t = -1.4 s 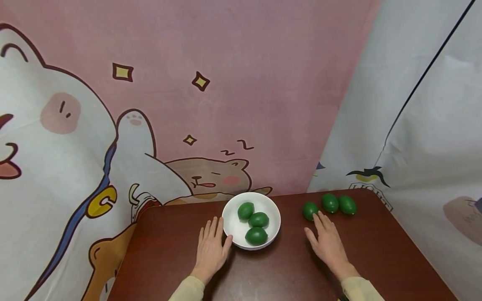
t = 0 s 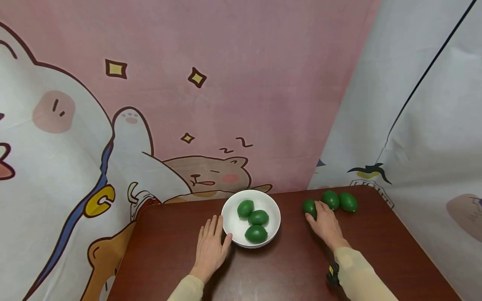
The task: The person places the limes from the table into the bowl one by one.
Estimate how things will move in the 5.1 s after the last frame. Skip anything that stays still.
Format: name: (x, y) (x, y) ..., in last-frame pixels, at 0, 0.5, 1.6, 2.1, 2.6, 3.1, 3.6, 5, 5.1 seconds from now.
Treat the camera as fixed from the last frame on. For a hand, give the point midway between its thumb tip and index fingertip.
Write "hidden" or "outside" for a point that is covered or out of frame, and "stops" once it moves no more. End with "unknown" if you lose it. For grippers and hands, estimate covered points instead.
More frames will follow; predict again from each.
green lime: (310, 208) (311, 208) (311, 208) (314, 210) (313, 210) (308, 209) (302, 209) (285, 209) (284, 209)
right hand: (318, 209) (319, 209) (320, 209) (322, 211) (322, 211) (316, 210) (311, 210) (294, 209) (292, 209)

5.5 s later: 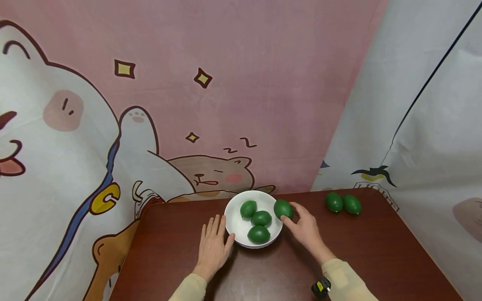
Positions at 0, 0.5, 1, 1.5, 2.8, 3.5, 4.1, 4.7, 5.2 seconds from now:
green lime: (283, 209) (277, 209) (269, 210) (261, 215) (249, 219) (246, 218) (242, 220) stops
right hand: (291, 211) (284, 210) (277, 210) (267, 214) (255, 219) (251, 218) (248, 222) stops

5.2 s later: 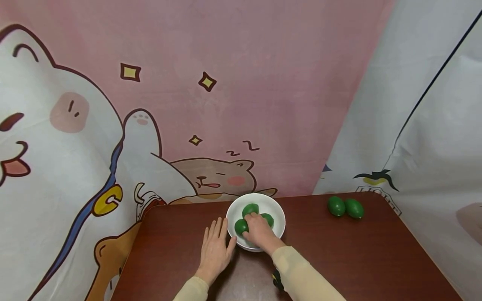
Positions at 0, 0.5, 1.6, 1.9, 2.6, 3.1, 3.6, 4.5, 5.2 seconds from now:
right hand: (250, 228) (255, 226) (274, 220) (280, 217) (294, 214) (307, 215) (318, 217) (331, 214) (337, 212)

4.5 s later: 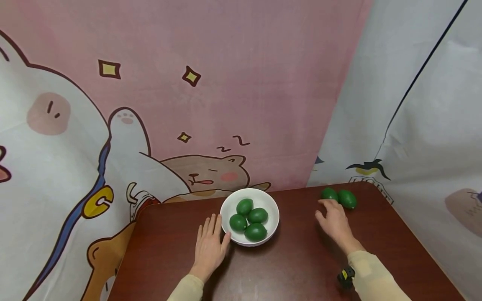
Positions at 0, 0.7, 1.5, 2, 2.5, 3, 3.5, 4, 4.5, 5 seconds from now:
green lime: (330, 196) (330, 196) (329, 196) (329, 197) (329, 197) (326, 200) (322, 204) (318, 208) (313, 212) (309, 216)
right hand: (324, 207) (330, 204) (332, 198) unknown

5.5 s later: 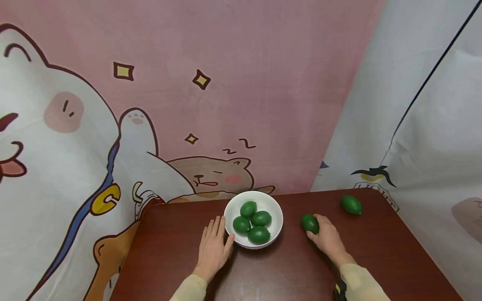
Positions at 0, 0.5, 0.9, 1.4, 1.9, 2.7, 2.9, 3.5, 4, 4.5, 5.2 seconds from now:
green lime: (310, 223) (308, 225) (309, 224) (307, 222) (304, 220) (291, 217) (287, 218) (277, 219) (268, 224) (260, 227) (252, 232)
right hand: (317, 225) (315, 227) (315, 225) (314, 224) (311, 221) (297, 219) (294, 219) (283, 221) (274, 225) (266, 229) (258, 232)

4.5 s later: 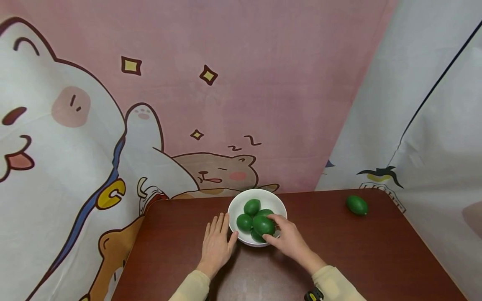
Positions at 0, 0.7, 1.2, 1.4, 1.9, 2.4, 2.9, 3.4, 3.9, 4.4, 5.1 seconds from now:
green lime: (264, 226) (256, 230) (252, 231) stops
right hand: (270, 227) (262, 230) (259, 231) (258, 231) (257, 231) (263, 229) (274, 227) (286, 223) (300, 219) (316, 216) (334, 214)

